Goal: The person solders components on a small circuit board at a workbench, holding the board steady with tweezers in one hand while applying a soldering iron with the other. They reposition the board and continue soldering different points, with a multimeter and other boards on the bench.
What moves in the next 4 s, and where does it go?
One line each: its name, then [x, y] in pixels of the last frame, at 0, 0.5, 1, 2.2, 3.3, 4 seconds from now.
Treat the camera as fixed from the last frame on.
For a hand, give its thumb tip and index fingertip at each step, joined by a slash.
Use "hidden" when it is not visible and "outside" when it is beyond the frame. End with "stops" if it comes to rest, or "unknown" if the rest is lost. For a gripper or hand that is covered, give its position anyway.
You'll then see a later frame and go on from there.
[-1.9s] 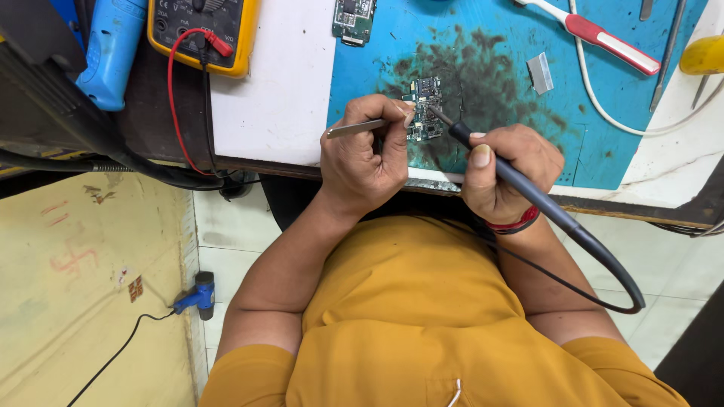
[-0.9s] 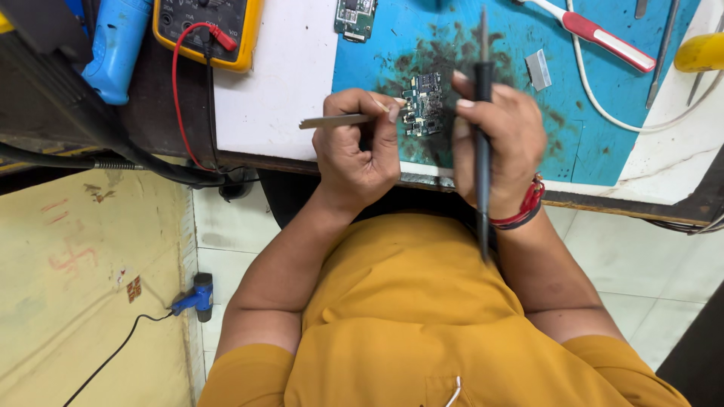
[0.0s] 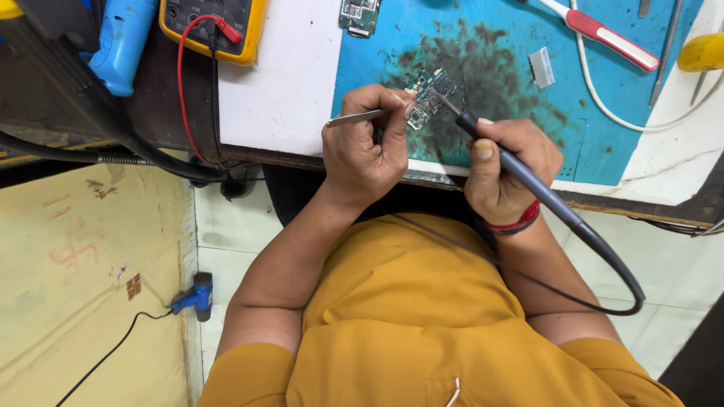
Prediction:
soldering iron: [528, 180] [523, 186] [519, 185] [517, 182] [462, 134] [504, 190]
right hand: [480, 136]/[488, 126] [477, 144]/[486, 138] [476, 143]/[485, 138] [473, 139]/[481, 134] [435, 126]/[456, 93] [460, 147]/[467, 142]

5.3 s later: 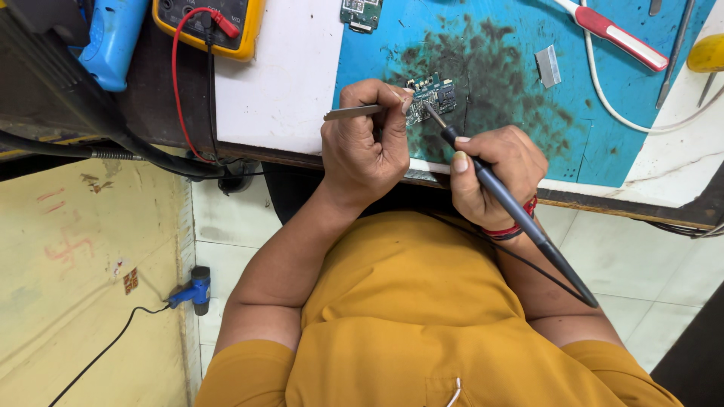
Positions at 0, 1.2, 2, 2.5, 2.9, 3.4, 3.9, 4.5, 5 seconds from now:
soldering iron: [502, 193] [499, 195] [498, 193] [497, 195] [498, 196] [496, 195] [503, 197] [459, 132] [507, 181]
metal tweezers: [362, 110] [361, 110] [360, 110] [359, 110] [359, 110] [359, 110] [358, 110] [341, 179] [352, 108]
left hand: [404, 97]/[390, 94] [403, 98]/[389, 93] [405, 98]/[388, 95] [403, 98]/[389, 93] [402, 99]/[387, 94] [402, 98]/[387, 95] [402, 99]/[387, 94] [380, 142]/[366, 138] [403, 101]/[390, 93]
right hand: [459, 147]/[466, 144] [457, 147]/[466, 145] [457, 146]/[467, 144] [457, 147]/[466, 147] [456, 148]/[464, 148] [457, 148]/[464, 145] [464, 148]/[472, 142] [437, 118]/[451, 89] [465, 140]/[486, 121]

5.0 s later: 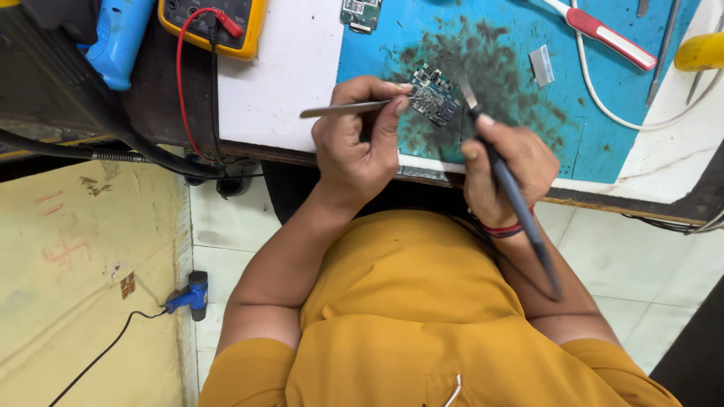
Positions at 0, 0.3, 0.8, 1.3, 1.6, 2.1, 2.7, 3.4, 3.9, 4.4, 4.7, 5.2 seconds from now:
soldering iron: [505, 179] [514, 192] [502, 192] [503, 191] [496, 162] [523, 193] [521, 188] [518, 188] stops
metal tweezers: [353, 107] [364, 125] [372, 126] [373, 126] [371, 127] [375, 126] [375, 126] [374, 126] [370, 122] stops
left hand: [403, 100]/[390, 93] [409, 108]/[397, 104] [416, 111]/[405, 107] [416, 111]/[405, 106] [417, 111]/[403, 104] [417, 110]/[406, 108] [417, 110]/[406, 108] [417, 110]/[405, 108] [413, 107]/[401, 102] stops
right hand: [463, 139]/[483, 120] [472, 144]/[485, 139] [462, 147]/[476, 143] [462, 149]/[474, 145] [465, 141]/[495, 128] [472, 141]/[483, 137] [469, 137]/[478, 136] stops

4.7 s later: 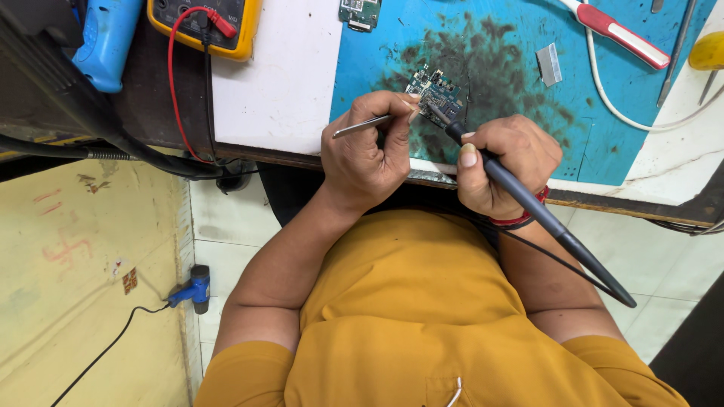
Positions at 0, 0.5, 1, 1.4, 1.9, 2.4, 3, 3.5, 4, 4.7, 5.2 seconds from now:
soldering iron: [519, 192] [517, 191] [518, 189] [519, 189] [523, 188] [523, 189] [502, 156] [463, 117] [534, 176] [520, 182] [517, 188]
right hand: [467, 140]/[477, 139] [467, 139]/[478, 138] [466, 139]/[476, 137] [467, 136]/[476, 135] [473, 134]/[479, 135] [473, 134]/[481, 136] [480, 115]/[483, 102] [448, 106]/[458, 76] [506, 107]/[499, 114] [473, 133]/[482, 127] [471, 134]/[480, 140]

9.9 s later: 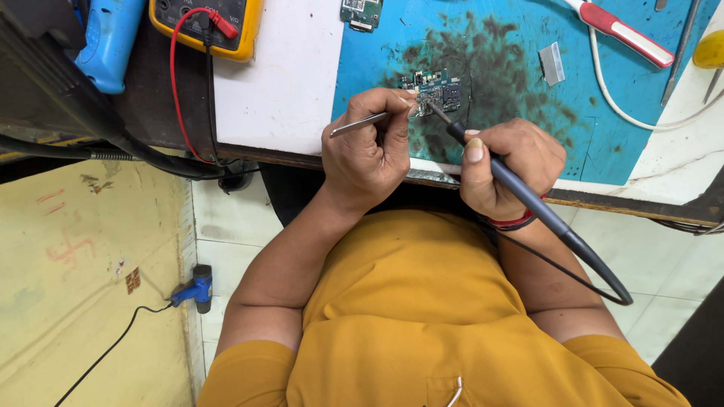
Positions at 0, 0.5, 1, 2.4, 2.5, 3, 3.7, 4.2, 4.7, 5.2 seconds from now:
soldering iron: [521, 190] [520, 189] [521, 191] [544, 171] [541, 170] [540, 171] [541, 174] [539, 173] stops
right hand: [475, 133]/[483, 141] [471, 133]/[481, 141] [474, 134]/[482, 142] [481, 124]/[495, 126] [477, 124]/[494, 127] [478, 123]/[491, 127] [484, 124]/[489, 129] [480, 124]/[487, 129] stops

